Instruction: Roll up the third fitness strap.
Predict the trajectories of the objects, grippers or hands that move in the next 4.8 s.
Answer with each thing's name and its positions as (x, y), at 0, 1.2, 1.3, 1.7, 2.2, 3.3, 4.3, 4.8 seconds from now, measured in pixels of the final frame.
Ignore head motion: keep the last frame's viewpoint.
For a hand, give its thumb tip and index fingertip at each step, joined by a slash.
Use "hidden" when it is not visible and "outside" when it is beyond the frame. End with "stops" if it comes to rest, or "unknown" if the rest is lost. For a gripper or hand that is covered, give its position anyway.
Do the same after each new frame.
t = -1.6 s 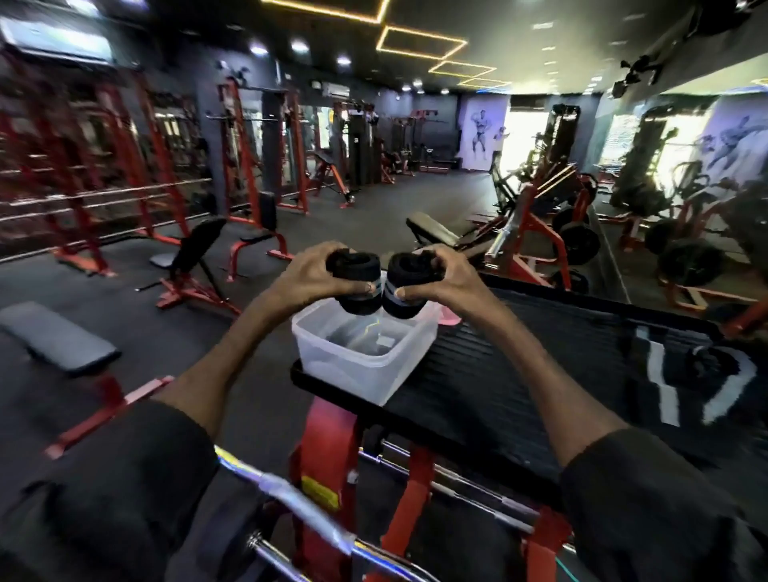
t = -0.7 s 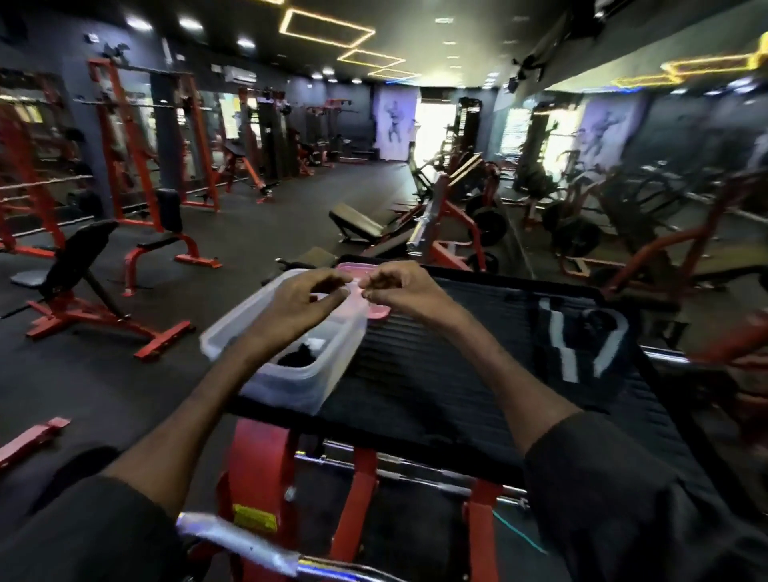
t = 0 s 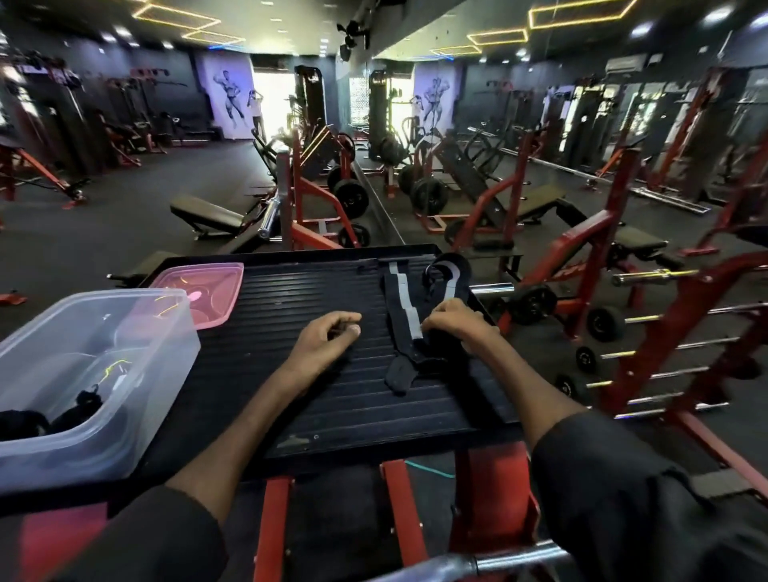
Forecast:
black wrist strap with grey stripe: (409, 319) (340, 401) (341, 403) (341, 395) (340, 389) (336, 385) (339, 382) (334, 372)
left hand: (358, 332)/(362, 322) (297, 321)/(297, 312) (303, 325)/(303, 315) (294, 320)/(300, 311) (314, 324)/(302, 303) (314, 307)/(315, 292) (320, 314)/(320, 308) (322, 315)/(317, 297)
right hand: (418, 331)/(427, 334) (358, 388)/(350, 376) (359, 384)/(352, 377) (341, 313)/(334, 305) (321, 313)/(323, 311) (329, 299)/(327, 292) (333, 309)/(328, 298) (328, 298)/(327, 304)

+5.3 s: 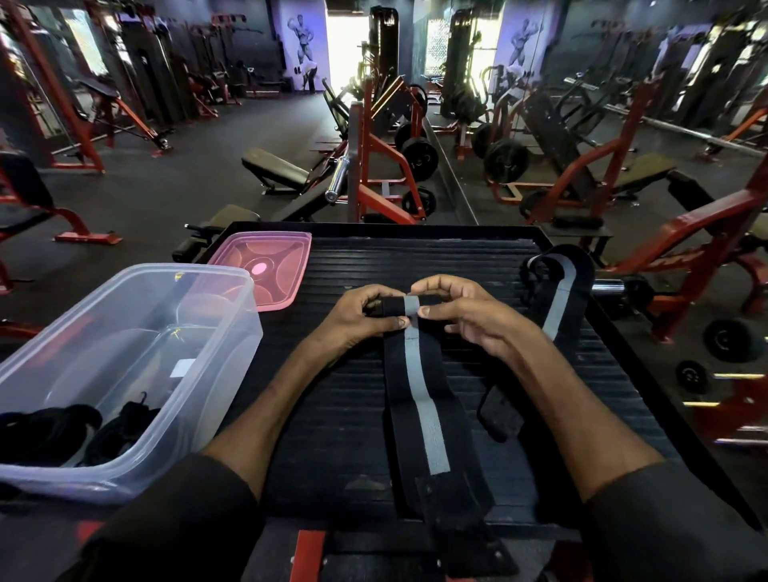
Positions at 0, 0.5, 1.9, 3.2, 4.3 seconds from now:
black wrist strap with grey stripe: (419, 390) (416, 385) (413, 366) (410, 336) (411, 320)
left hand: (402, 326)/(403, 301) (402, 318)/(405, 301) (409, 324)/(403, 293) (401, 306)/(405, 294) (404, 330)/(401, 311)
right hand: (417, 312)/(411, 291) (416, 314)/(414, 303) (415, 291)/(408, 299) (413, 307)/(412, 288) (420, 335)/(410, 298)

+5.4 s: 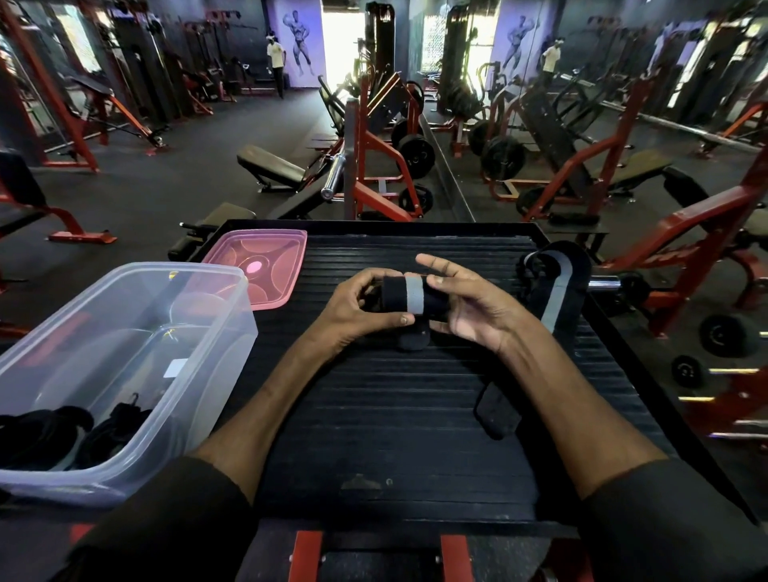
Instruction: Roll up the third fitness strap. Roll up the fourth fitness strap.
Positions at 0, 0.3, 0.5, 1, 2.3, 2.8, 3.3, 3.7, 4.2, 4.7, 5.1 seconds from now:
black wrist strap with grey stripe: (413, 295) (408, 295) (407, 293) (410, 305) (364, 331) stops
black wrist strap with grey stripe: (554, 302) (554, 302) (554, 302) (554, 302) (554, 347) (526, 339) (544, 478) (556, 466) (547, 449) (533, 432) (533, 430)
left hand: (408, 322)/(401, 281) (404, 327)/(398, 285) (400, 327)/(394, 288) (389, 335)/(396, 287) (506, 286)/(519, 283) (461, 313)/(481, 309) (473, 319)/(485, 302) (475, 333)/(489, 316) (454, 325)/(452, 303) (481, 316)/(475, 310) (480, 313)/(471, 328)
right hand: (421, 290)/(412, 269) (418, 301)/(415, 276) (421, 312)/(414, 269) (415, 326)/(409, 282) (551, 330)/(562, 304) (539, 332)/(536, 310) (578, 461)/(566, 427) (593, 459)/(594, 423) (507, 326)/(511, 317) (498, 329)/(491, 303) (497, 311)/(487, 283)

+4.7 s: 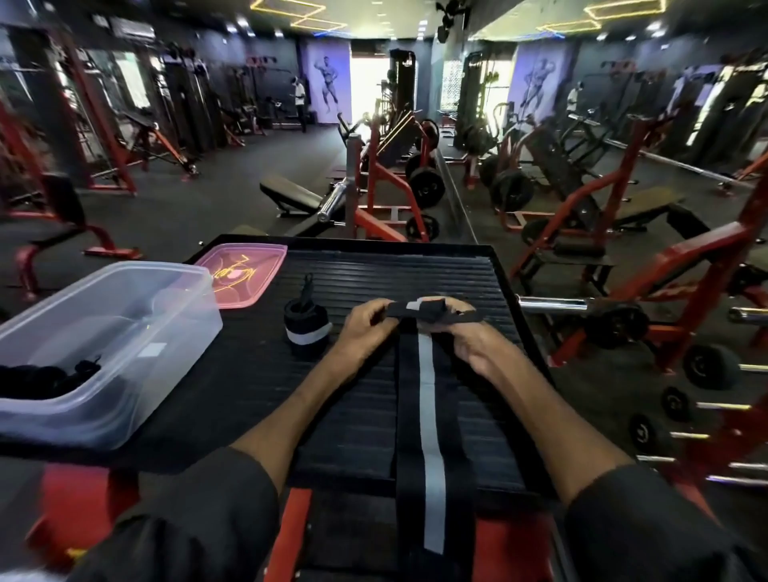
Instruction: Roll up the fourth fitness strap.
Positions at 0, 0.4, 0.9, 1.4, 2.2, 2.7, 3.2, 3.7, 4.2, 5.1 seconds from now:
black wrist strap with grey stripe: (427, 414) (424, 412) (421, 413) (423, 413) (423, 414) (424, 419) (427, 421) (426, 424) (424, 426) (424, 433)
left hand: (402, 317)/(404, 313) (404, 315)/(400, 329) (397, 318)/(394, 329) (404, 316)/(404, 315) (404, 317)/(405, 303) (408, 319)/(406, 301) (410, 323)/(413, 316) (408, 338)/(408, 320) (407, 343)/(410, 323) (411, 359)/(409, 337)
right hand: (420, 330)/(415, 306) (414, 312)/(410, 289) (418, 316)/(412, 297) (427, 305)/(423, 297) (424, 312)/(421, 303) (425, 300)/(419, 308) (426, 314)/(421, 305) (429, 323)/(420, 306) (424, 328)/(419, 324) (428, 338)/(421, 325)

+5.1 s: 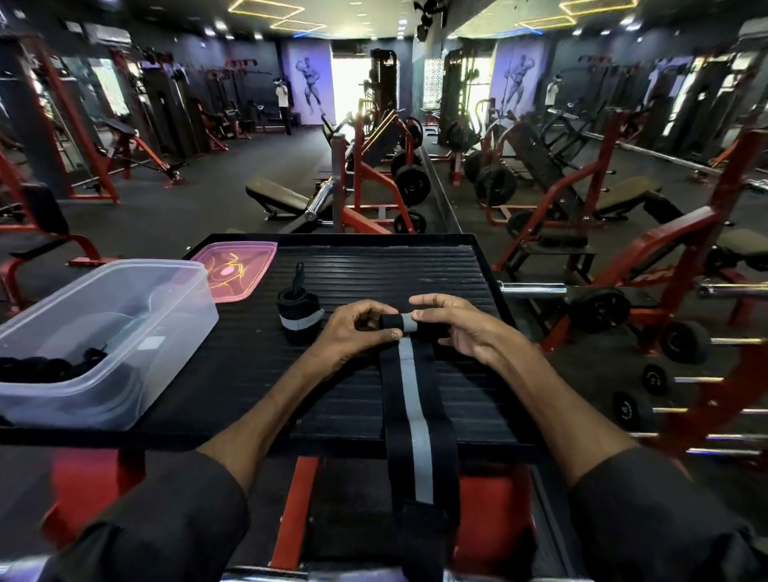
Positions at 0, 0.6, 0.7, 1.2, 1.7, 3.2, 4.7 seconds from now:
black wrist strap with grey stripe: (413, 402) (416, 414) (416, 413) (414, 398) (416, 372) (421, 356) (414, 358)
left hand: (398, 336)/(395, 317) (400, 343)/(402, 329) (400, 346)/(401, 330) (398, 337)/(397, 311) (402, 325)/(404, 309) (414, 312)/(407, 298) (408, 345)/(408, 327)
right hand: (413, 317)/(406, 306) (415, 348)/(407, 323) (414, 335)/(405, 313) (415, 316)/(413, 317) (418, 330)/(419, 307) (421, 305)/(421, 299) (421, 333)/(418, 314)

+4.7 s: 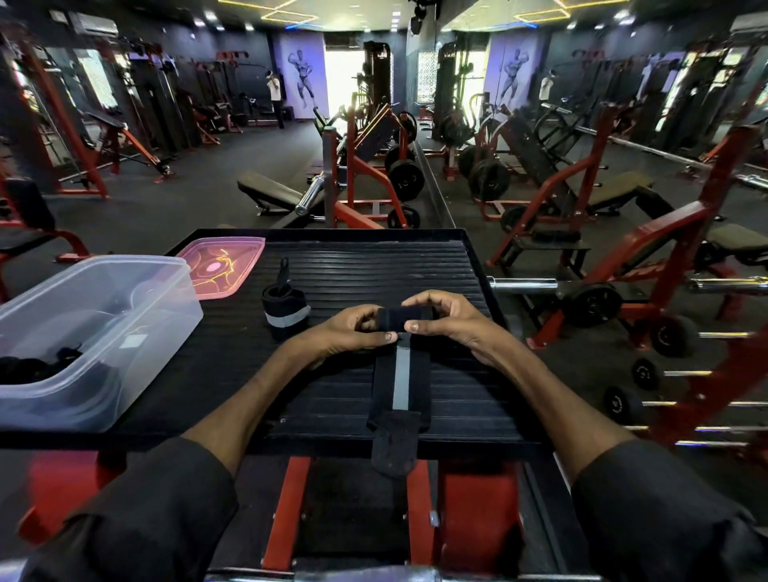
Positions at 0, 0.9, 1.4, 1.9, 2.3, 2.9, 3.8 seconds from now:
black wrist strap with grey stripe: (402, 354) (406, 348) (406, 333) (402, 324) (403, 323) (401, 329) (404, 318)
left hand: (395, 341)/(396, 323) (395, 344)/(394, 306) (398, 341)/(397, 316) (396, 332)/(391, 293) (388, 305)/(394, 304) (392, 342)/(389, 307) (394, 351)/(394, 300)
right hand: (408, 329)/(406, 310) (410, 321)/(402, 314) (414, 345)/(403, 303) (409, 307)/(406, 304) (403, 315)/(402, 300) (409, 316)/(397, 317) (412, 338)/(405, 311)

